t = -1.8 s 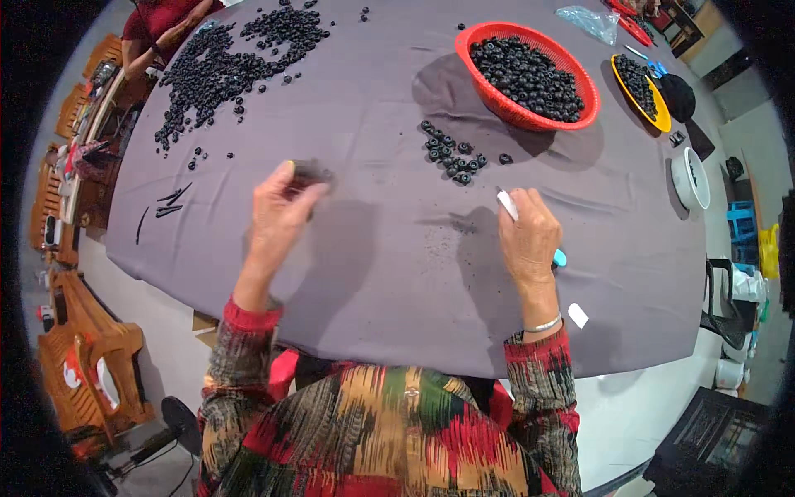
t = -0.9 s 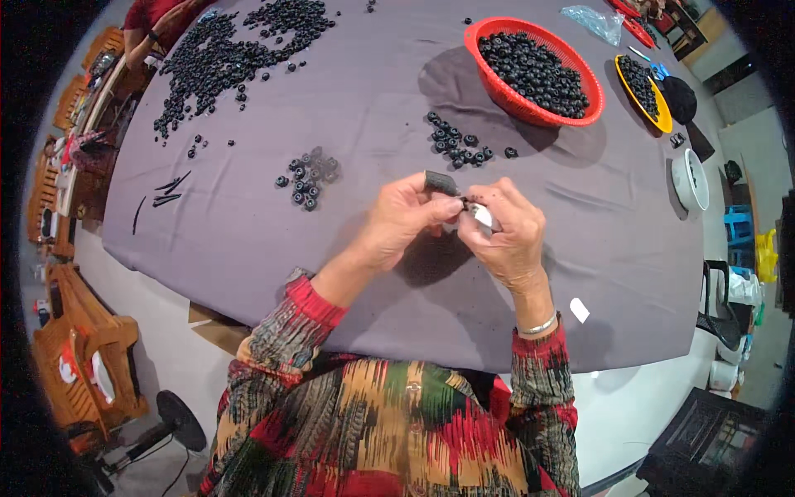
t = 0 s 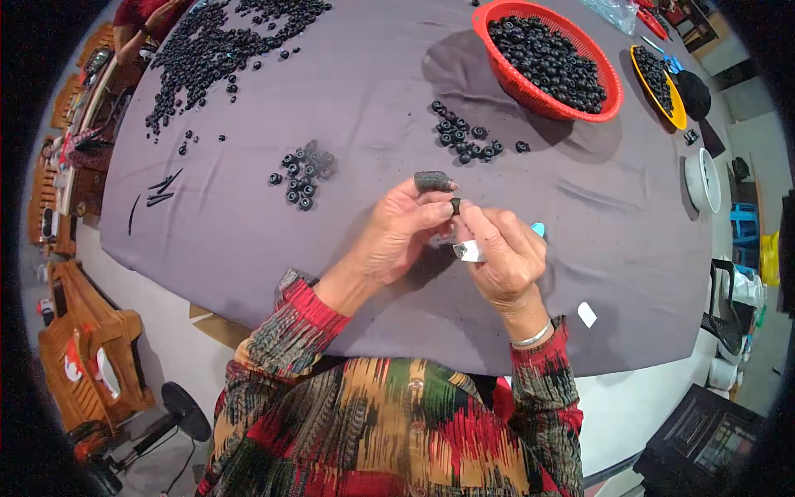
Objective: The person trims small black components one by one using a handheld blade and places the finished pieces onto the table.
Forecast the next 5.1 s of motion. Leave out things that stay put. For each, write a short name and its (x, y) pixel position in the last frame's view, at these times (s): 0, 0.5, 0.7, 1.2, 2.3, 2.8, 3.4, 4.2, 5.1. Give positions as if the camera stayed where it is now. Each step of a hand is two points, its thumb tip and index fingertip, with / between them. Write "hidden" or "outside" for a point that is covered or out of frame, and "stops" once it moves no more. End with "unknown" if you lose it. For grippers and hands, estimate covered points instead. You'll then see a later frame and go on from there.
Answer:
white craft knife with turquoise end: (473, 251) (473, 223) (469, 224) (468, 228) (463, 220) (498, 199) (469, 243) (479, 253) (477, 230)
left hand: (445, 205)/(450, 185) (437, 199)/(443, 197) (437, 200)/(445, 201) (436, 205)/(444, 208) (437, 207)/(446, 202) (445, 207)/(452, 201) (442, 196)/(451, 189) (446, 208)/(449, 184) (434, 201)/(445, 205)
right hand: (461, 221)/(467, 206) (472, 224)/(476, 200) (470, 226)/(468, 204) (468, 230)/(468, 209) (458, 222)/(457, 208) (492, 202)/(490, 191) (459, 220)/(460, 196) (461, 225)/(466, 209) (468, 233)/(478, 210)

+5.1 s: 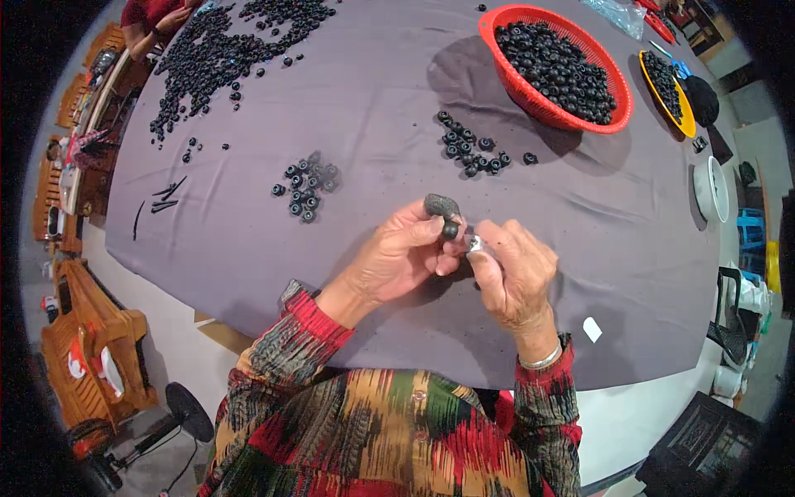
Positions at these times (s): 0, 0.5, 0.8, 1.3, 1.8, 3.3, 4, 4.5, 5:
white craft knife with turquoise end: (481, 247) (468, 245) (466, 245) (466, 247) (475, 244) (496, 223) (507, 226) (472, 259) (497, 268)
small round black component: hidden hidden hidden hidden hidden hidden (453, 166) (462, 199) (472, 240)
left hand: (437, 218)/(448, 222) (439, 214)/(453, 226) (436, 213)/(451, 224) (438, 215)/(453, 227) (447, 223)/(456, 235) (352, 161)/(341, 150) (446, 173)/(440, 162) (447, 237)/(460, 198) (462, 235)/(474, 223)
right hand: (471, 250)/(482, 227) (470, 247)/(473, 230) (471, 248)/(469, 233) (464, 249)/(468, 236) (467, 248)/(477, 241) (488, 224)/(497, 214) (498, 218)/(508, 204) (459, 254)/(453, 230) (470, 251)/(481, 231)

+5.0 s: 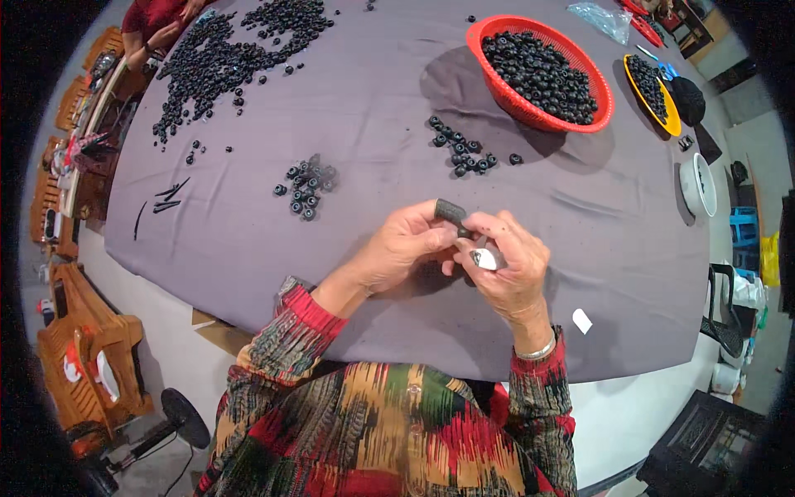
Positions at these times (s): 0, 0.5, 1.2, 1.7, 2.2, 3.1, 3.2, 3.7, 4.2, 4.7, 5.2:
white craft knife with turquoise end: (487, 258) (486, 258) (476, 273) (459, 239) (460, 239) (457, 236) (457, 231) (487, 237) (457, 254) (490, 224) (495, 218)
small round black component: (463, 232) (453, 232) (444, 222) (443, 224) (444, 224) (444, 226) (444, 228) (447, 222) (434, 196) hidden hidden
left hand: (453, 228)/(465, 218) (443, 226)/(454, 219) (435, 221)/(445, 218) (432, 217)/(443, 215) (433, 217)/(443, 216) (434, 220)/(442, 219) (438, 224)/(445, 221) (437, 216)/(443, 216) (421, 196)/(426, 197) (297, 175)/(288, 174) (441, 147)/(431, 137)
right hand: (461, 244)/(470, 223) (458, 242)/(461, 225) (452, 253)/(460, 230) (465, 241)/(462, 221) (463, 240)/(463, 220) (452, 236)/(453, 227) (456, 232)/(454, 223) (475, 226)/(477, 210) (457, 228)/(454, 213) (483, 212)/(488, 208) (490, 209)/(496, 200)

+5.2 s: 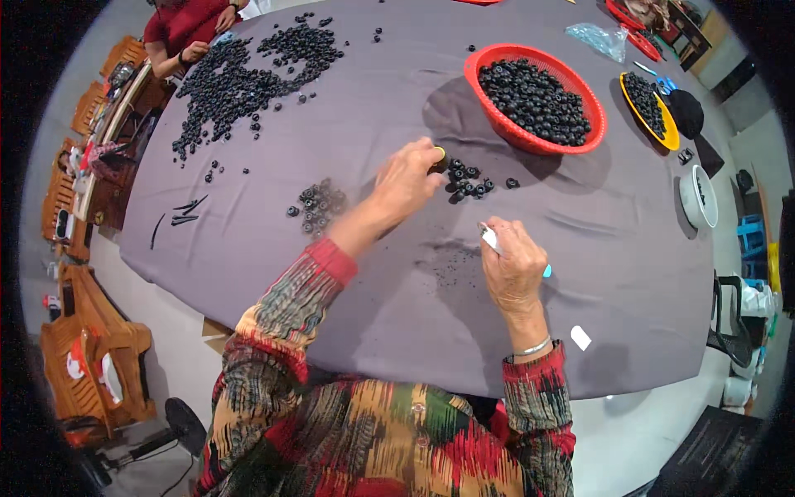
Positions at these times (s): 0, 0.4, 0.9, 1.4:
white craft knife with turquoise end: (492, 240) (493, 246) (473, 268) (463, 284)
small round black component: hidden (452, 200) (454, 247) (447, 249)
left hand: (442, 174)/(432, 165) (449, 201)/(451, 198) (444, 243)/(455, 225) (439, 244)/(450, 229)
right hand: (487, 232)/(493, 223) (487, 236)/(491, 223) (456, 258)/(455, 233) (456, 260)/(450, 238)

